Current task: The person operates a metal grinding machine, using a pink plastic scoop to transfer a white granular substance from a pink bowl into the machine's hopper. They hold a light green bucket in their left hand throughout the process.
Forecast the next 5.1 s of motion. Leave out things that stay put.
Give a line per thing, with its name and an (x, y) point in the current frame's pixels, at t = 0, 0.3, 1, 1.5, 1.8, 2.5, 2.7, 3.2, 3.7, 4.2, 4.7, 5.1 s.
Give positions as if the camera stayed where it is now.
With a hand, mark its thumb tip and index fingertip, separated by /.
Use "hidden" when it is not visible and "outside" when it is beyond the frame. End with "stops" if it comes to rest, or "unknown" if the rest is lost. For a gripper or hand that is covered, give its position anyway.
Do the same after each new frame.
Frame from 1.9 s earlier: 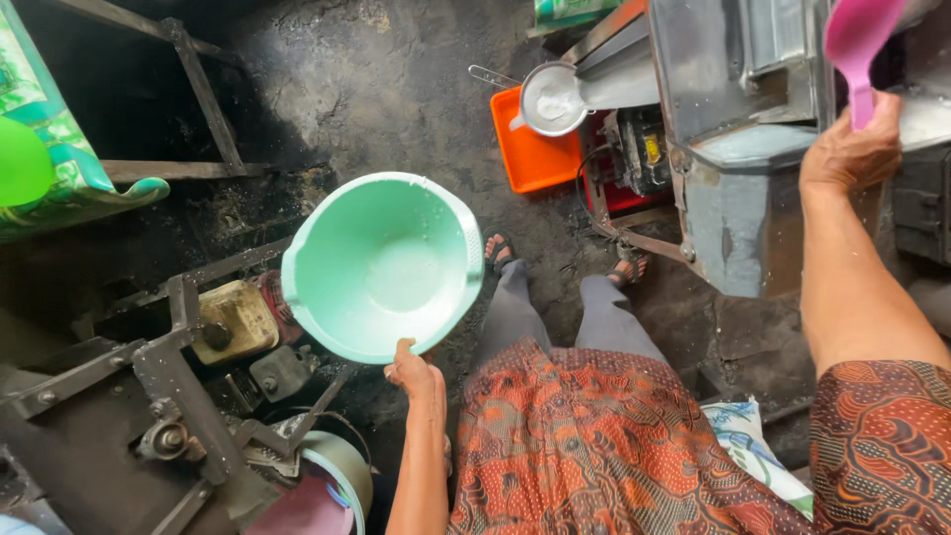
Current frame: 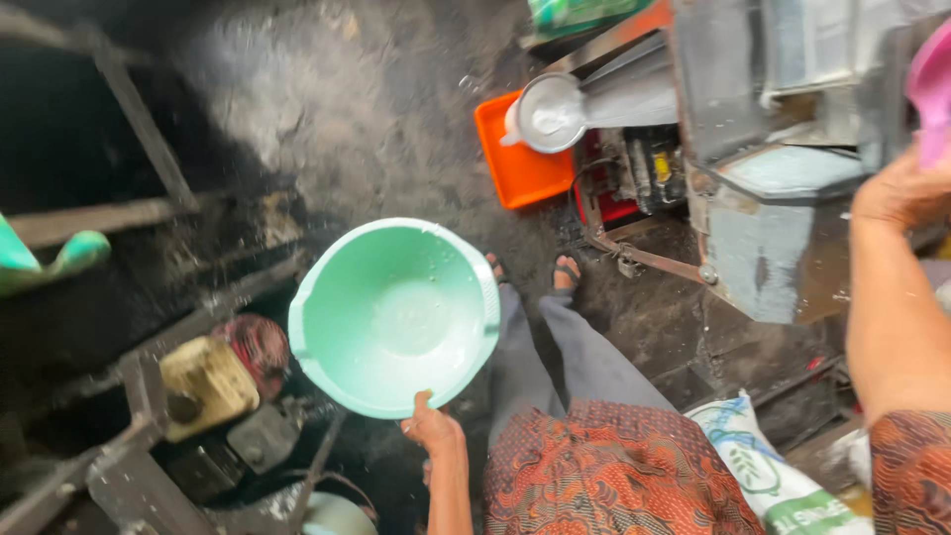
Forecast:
light green plastic basin: (394, 317) (399, 293) (427, 138) outside outside outside outside outside outside outside outside outside
pink plastic scoop: (933, 92) outside (768, 240) (812, 209) outside outside outside outside outside outside stops
left hand: (425, 392)/(413, 409) (425, 380)/(413, 400) (429, 254)/(444, 246) (381, 70)/(352, 70) outside (345, 16)/(314, 12) (357, 14)/(324, 17) (364, 13)/(333, 16) (352, 6)/(314, 10) (350, 11)/(316, 14) (353, 6)/(318, 5) (342, 15)/(307, 17)
right hand: (925, 125)/(926, 150) outside/(945, 138) (766, 277)/(765, 272) (786, 231)/(767, 236) (939, 88)/(949, 75) (910, 68)/(945, 51) (903, 72)/(947, 53) (897, 78)/(942, 57) (903, 75)/outside (908, 73)/outside (924, 66)/(949, 49) (917, 69)/(945, 55)

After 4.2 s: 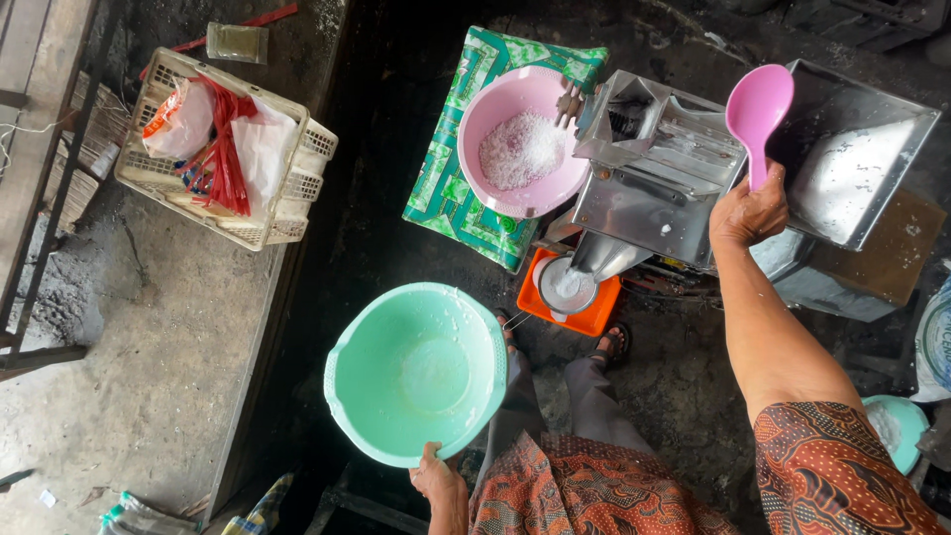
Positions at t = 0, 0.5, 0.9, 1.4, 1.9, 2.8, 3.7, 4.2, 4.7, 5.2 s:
light green plastic basin: (416, 374) (417, 372) (417, 377) (416, 371) (442, 348) (471, 403) (407, 278) (381, 184) (390, 153) (391, 164)
pink plastic scoop: (758, 119) (761, 119) (761, 117) (759, 255) (676, 478) (702, 460) (562, 270) (500, 195) (543, 192) (538, 187)
left hand: (436, 443)/(422, 456) (436, 442)/(419, 450) (435, 449)/(419, 460) (434, 446)/(414, 443) (442, 412)/(421, 409) (490, 467)/(470, 475) (397, 339)/(378, 337) (364, 230)/(347, 225) (383, 207)/(361, 217) (380, 213)/(353, 223)
right hand: (751, 184)/(762, 161) (755, 179)/(759, 168) (752, 177)/(761, 167) (749, 299)/(741, 318) (675, 499)/(683, 499) (703, 498)/(711, 503) (573, 312)/(573, 296) (514, 226)/(509, 215) (536, 220)/(537, 216) (518, 216)/(521, 214)

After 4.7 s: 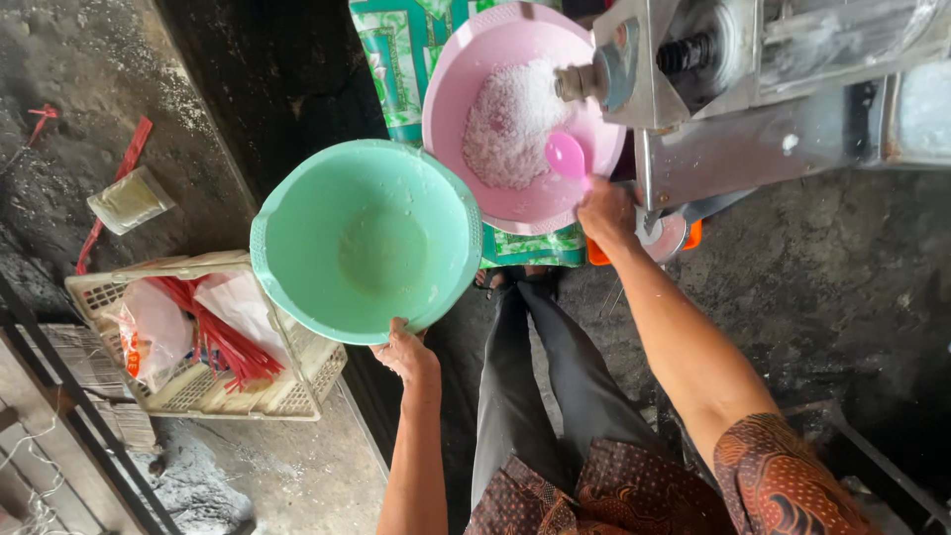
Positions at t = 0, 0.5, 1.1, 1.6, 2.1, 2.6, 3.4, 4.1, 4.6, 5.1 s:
light green plastic basin: (367, 241) (378, 259) (353, 242) (356, 245) (354, 249) (368, 243) (388, 332) (414, 424) (450, 482) (611, 471)
pink plastic scoop: (569, 159) (566, 168) (569, 130) (549, 120) (545, 118) (527, 160) (553, 127) (582, 252) (720, 401) outside
left hand: (403, 313)/(387, 329) (407, 329)/(385, 348) (366, 326)/(344, 332) (368, 327)/(342, 332) (367, 331)/(342, 336) (386, 326)/(354, 326) (419, 409)/(394, 413) (446, 489)/(422, 482) outside outside/(574, 530)
right hand: (582, 203)/(579, 192) (563, 222)/(563, 212) (565, 135)/(567, 121) (555, 120)/(564, 107) (555, 108)/(583, 94) (537, 212)/(542, 196) (589, 169)/(583, 180) (607, 306)/(604, 293) (734, 460)/(718, 444) outside/(710, 533)

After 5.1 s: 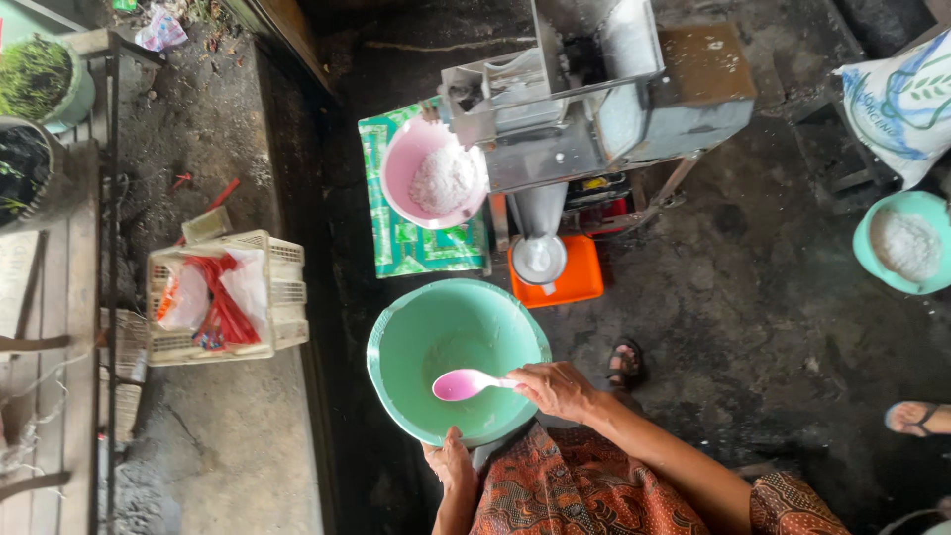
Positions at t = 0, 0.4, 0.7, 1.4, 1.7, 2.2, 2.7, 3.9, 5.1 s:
light green plastic basin: (458, 361) (536, 343) (513, 342) (500, 344) (542, 375) (586, 393) (594, 344) (593, 373) (604, 387)
pink plastic scoop: (470, 383) (559, 382) (599, 322) (696, 85) (679, 58) (675, 59) (675, 55) (680, 50) (647, 51)
left hand: (456, 433)/(430, 422) (547, 416)/(514, 406) (541, 412)/(509, 409) (558, 391)/(535, 410) (612, 398)/(610, 424) (662, 408)/(662, 429) (671, 362)/(666, 380) (670, 385)/(671, 409) (678, 395)/(673, 406)
right hand: (518, 386)/(509, 379) (607, 382)/(596, 365) (631, 322)/(626, 313) (719, 114)/(717, 103) (699, 83)/(697, 68) (694, 85)/(697, 61) (696, 84)/(698, 59) (693, 79)/(700, 55) (676, 78)/(680, 47)

